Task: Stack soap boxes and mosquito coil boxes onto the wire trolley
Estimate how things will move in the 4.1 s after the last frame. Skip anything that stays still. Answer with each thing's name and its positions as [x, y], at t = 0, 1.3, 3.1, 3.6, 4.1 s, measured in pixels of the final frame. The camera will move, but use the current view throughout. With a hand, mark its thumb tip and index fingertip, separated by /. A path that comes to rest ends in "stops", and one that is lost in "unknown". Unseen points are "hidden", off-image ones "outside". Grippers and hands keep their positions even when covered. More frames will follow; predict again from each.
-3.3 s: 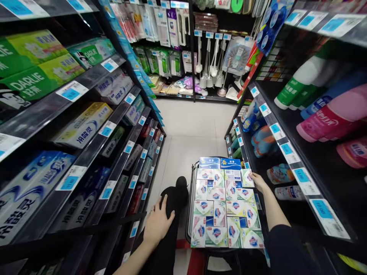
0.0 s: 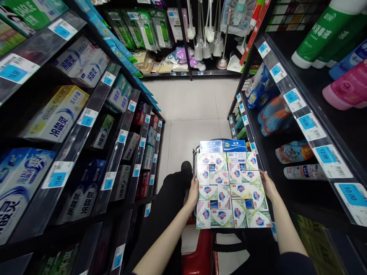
left hand: [197, 178]/[197, 175] [197, 190]/[199, 191] unknown

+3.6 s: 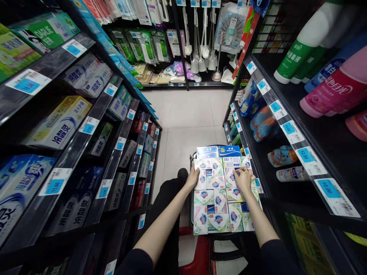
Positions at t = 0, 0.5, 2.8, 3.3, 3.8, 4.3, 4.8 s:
white and green Safeguard soap box: hidden hidden hidden hidden hidden [253, 221] [203, 151]
right hand: [236, 170]/[234, 174] [249, 166]/[249, 165] unknown

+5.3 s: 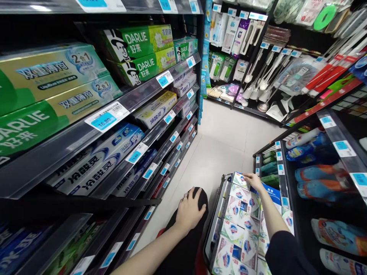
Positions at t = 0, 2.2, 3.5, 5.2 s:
left hand: [202, 205]/[200, 189] [205, 207]/[203, 192] [208, 199]/[204, 193] [215, 204]/[205, 196]
right hand: [244, 177]/[241, 176] outside [261, 183]/[259, 181] unknown

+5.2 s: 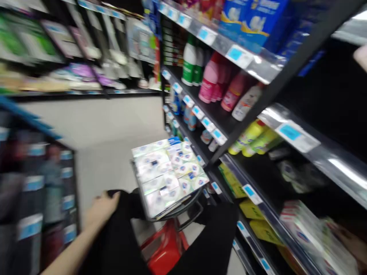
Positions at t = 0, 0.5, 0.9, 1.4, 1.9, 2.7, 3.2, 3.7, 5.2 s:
white and green Safeguard soap box: hidden hidden hidden [169, 139] [168, 142] [171, 143] [171, 144] stops
left hand: [117, 194]/[106, 199] [111, 203]/[101, 199] [111, 201]/[103, 200] [114, 189]/[120, 182] [133, 158]/[133, 154] [136, 158]/[134, 154] [137, 158]/[134, 154] [137, 158]/[135, 155] [127, 242]/[122, 237]

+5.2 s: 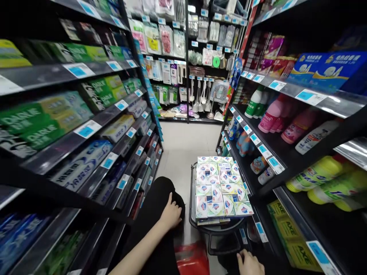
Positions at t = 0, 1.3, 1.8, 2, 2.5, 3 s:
white and pink Safeguard soap box: hidden hidden [266, 219] [246, 193] [238, 183] [239, 185]
left hand: [182, 219]/[180, 212] [187, 232]/[184, 230] unknown

